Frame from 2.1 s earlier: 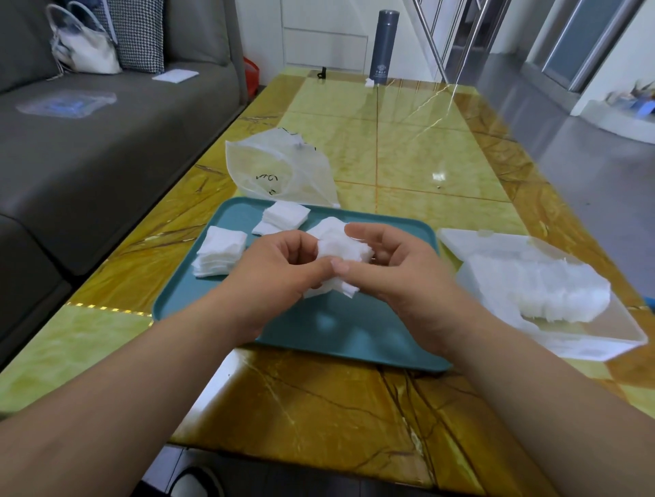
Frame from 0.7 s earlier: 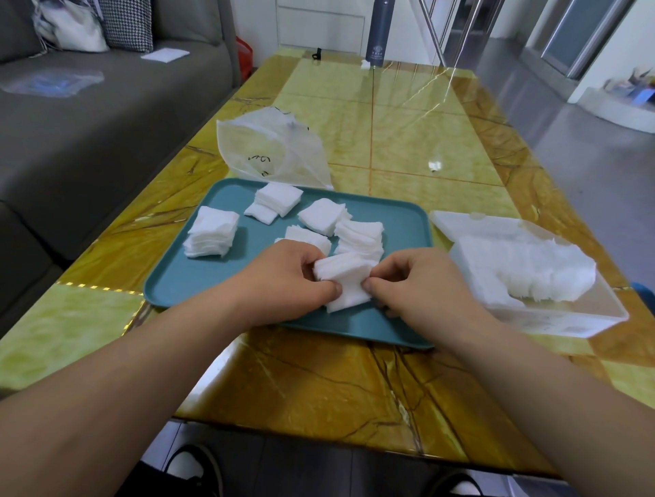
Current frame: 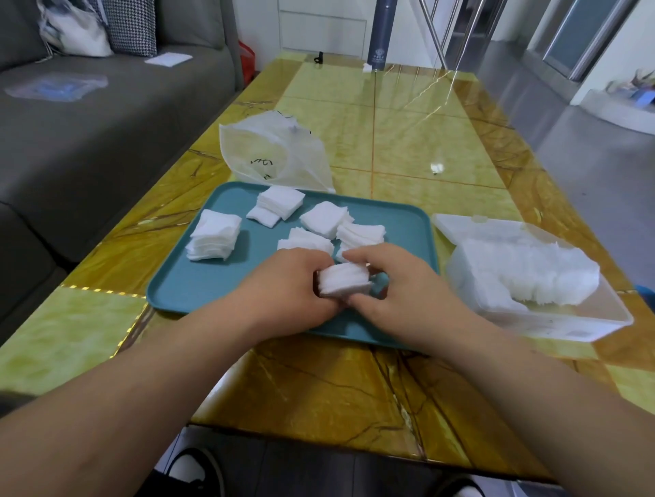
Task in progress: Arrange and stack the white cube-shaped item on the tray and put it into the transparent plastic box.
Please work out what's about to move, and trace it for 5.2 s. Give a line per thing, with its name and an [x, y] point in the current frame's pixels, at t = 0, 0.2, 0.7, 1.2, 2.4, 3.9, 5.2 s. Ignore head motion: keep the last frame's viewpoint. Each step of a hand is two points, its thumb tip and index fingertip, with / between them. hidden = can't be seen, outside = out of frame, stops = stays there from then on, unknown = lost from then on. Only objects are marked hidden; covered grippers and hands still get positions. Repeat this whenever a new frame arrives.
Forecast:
white cotton pad stack: [344, 280] [342, 277] [343, 271] [360, 254] [324, 260] [327, 275] [359, 255]
white cotton pad pile: [306, 242] [306, 242] [306, 242] [304, 251] hidden [305, 235] [305, 224]
left hand: [347, 298]/[329, 292] [339, 291]/[330, 280] [297, 256]/[305, 245] [310, 251]/[290, 221] [305, 272]/[307, 248] [335, 289]/[325, 278] [297, 224]/[300, 222]
right hand: [348, 297]/[341, 255] [347, 289]/[337, 253] [343, 279]/[344, 271] [356, 257]/[360, 250] [330, 270]/[316, 255] [333, 308]/[322, 242] [358, 256]/[367, 248]

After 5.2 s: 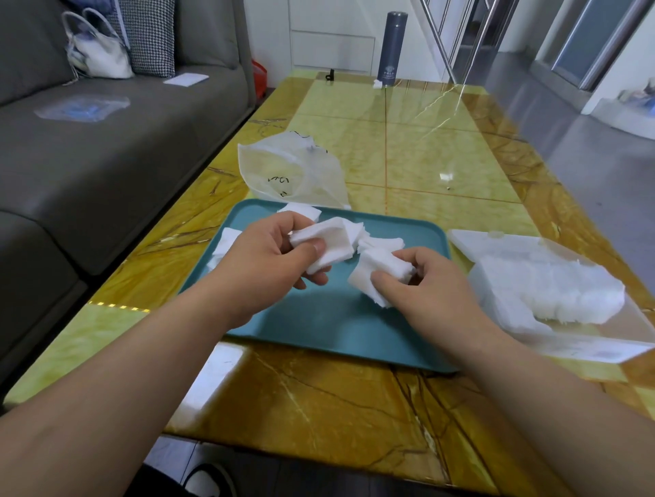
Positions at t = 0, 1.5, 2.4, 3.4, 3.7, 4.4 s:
white cotton pad stack: [379, 274] [356, 286] [445, 264] [544, 311] [532, 311] hidden
left hand: [318, 244]/[321, 242] [363, 314]/[345, 288] [426, 297]/[433, 268] [538, 311]/[499, 256] [536, 311]/[501, 258] [532, 311]/[501, 264]
right hand: [378, 275]/[386, 267] [368, 309]/[357, 257] [451, 297]/[447, 265] [553, 306]/[608, 317] [531, 294]/[570, 320] [551, 283]/[582, 304]

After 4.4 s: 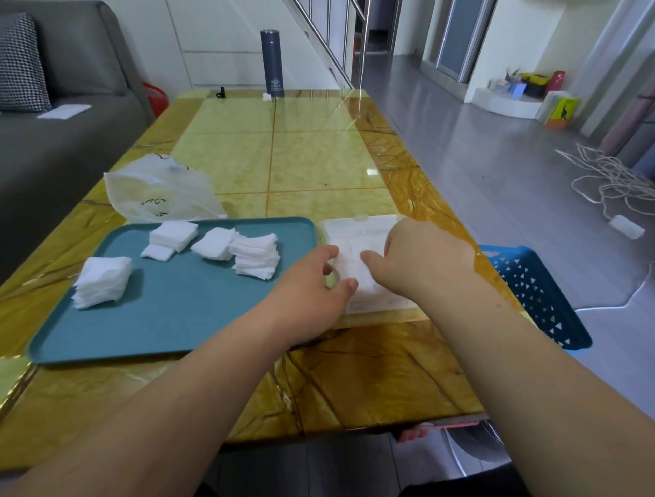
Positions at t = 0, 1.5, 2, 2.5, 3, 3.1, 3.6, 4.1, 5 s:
thin white cotton pad stack: [216, 244] [234, 264] [205, 248] [206, 262] [216, 259] [213, 260] [210, 256] [219, 267] [224, 268]
tall white cotton pad stack: [102, 282] [151, 268] [106, 275] stops
uneven white cotton pad stack: [256, 255] [248, 270] [165, 274] stops
left hand: [354, 273]/[336, 240] [172, 255]/[163, 222] [139, 239]/[126, 206] [178, 246]/[193, 242] [184, 251]/[196, 253] [183, 247]/[194, 253] [170, 242]/[179, 251] [194, 255]/[193, 252] [189, 258]/[195, 256]
right hand: [370, 247]/[397, 260] [225, 259]/[223, 237] [203, 250]/[193, 229] [211, 276]/[188, 245] [222, 270]/[199, 235] [218, 266]/[197, 237] [216, 261]/[217, 251] [221, 263]/[212, 254] [224, 264]/[215, 250]

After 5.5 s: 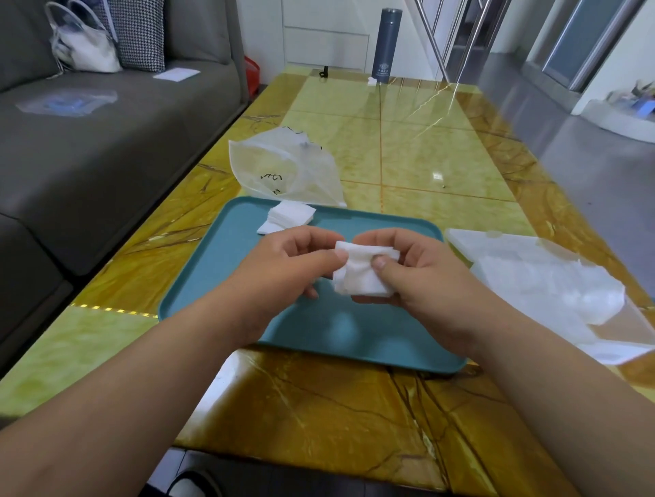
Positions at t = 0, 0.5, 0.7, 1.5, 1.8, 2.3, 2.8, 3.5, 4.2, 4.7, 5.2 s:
thin white cotton pad stack: [363, 270] [362, 260] [361, 258] [361, 260] [363, 265] [343, 308] [339, 296] [356, 281] [357, 267] [344, 272] [342, 292]
tall white cotton pad stack: [294, 265] [294, 265] [294, 265] [294, 265] [294, 265] [294, 265] [294, 265] [298, 270] [341, 299] [335, 292] [294, 258]
left hand: [340, 258]/[346, 247] [340, 258]/[339, 258] [338, 256]/[336, 257] [339, 256]/[340, 252] [350, 243]/[351, 246] [343, 328]/[330, 304] [332, 309]/[326, 310] [301, 268]/[291, 257] [336, 294]/[351, 260] [328, 284]/[332, 250] [337, 306]/[335, 285]
right hand: [377, 263]/[357, 250] [380, 250]/[381, 249] [384, 249]/[386, 250] [379, 248]/[384, 250] [379, 252]/[376, 234] [361, 316]/[348, 281] [345, 306]/[340, 263] [359, 279]/[360, 274] [353, 279]/[348, 264] [356, 280]/[334, 268] [351, 309]/[337, 284]

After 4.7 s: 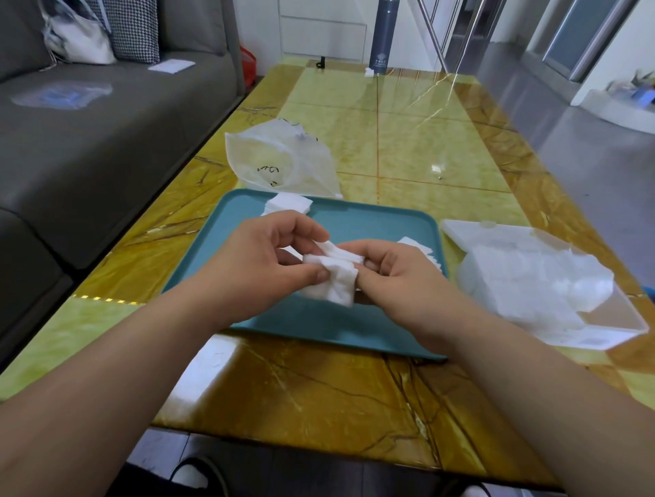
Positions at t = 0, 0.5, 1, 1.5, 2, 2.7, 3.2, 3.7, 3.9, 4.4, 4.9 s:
thin white cotton pad stack: [340, 261] [337, 281] [335, 281] [340, 279] [345, 269] [336, 275] [334, 281] [330, 279] [330, 280] [355, 257] [439, 258]
tall white cotton pad stack: [330, 280] [289, 247] [289, 247] [290, 259] [279, 261] [320, 297] hidden hidden hidden hidden hidden
left hand: [324, 274]/[327, 240] [333, 295]/[330, 275] [336, 297]/[319, 292] [284, 247]/[274, 227] [291, 272]/[285, 262] [322, 299]/[320, 276] [331, 307]/[321, 274] [333, 305]/[322, 281] [334, 303]/[319, 285] [349, 270]/[350, 252] [453, 296]/[438, 257]
right hand: [352, 270]/[330, 258] [347, 299]/[333, 274] [350, 298]/[340, 237] [342, 285]/[338, 264] [351, 277]/[349, 257] [347, 287]/[335, 260] [351, 296]/[329, 253] [344, 308]/[335, 228] [340, 299]/[337, 243] [352, 264]/[347, 254] [414, 273]/[426, 274]

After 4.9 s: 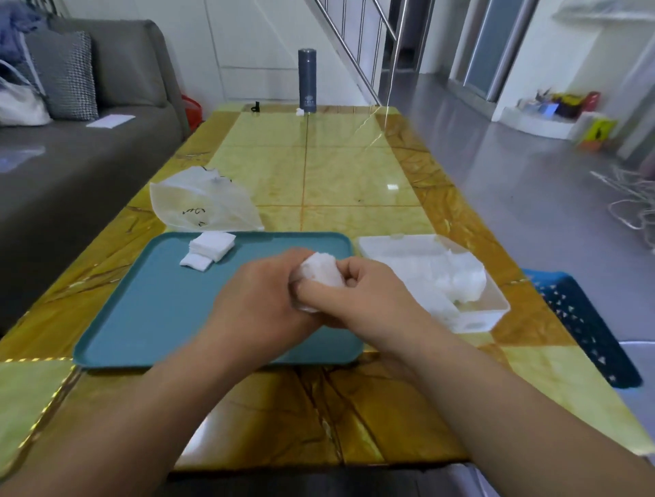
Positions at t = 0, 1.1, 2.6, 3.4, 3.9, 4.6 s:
thin white cotton pad stack: [319, 275] [450, 303] hidden hidden hidden hidden
small white cotton pad stack: [210, 248] [210, 248] [210, 248] [255, 309] [263, 318] [263, 288]
left hand: [332, 305]/[323, 273] [452, 307]/[465, 311] [237, 278]/[226, 239] [230, 310]/[237, 282] [239, 315]/[233, 310] [244, 299]/[247, 292]
right hand: [292, 291]/[313, 290] [463, 297]/[491, 295] [278, 304]/[301, 267] [259, 301]/[262, 281] [255, 319]/[254, 307] [267, 302]/[260, 277]

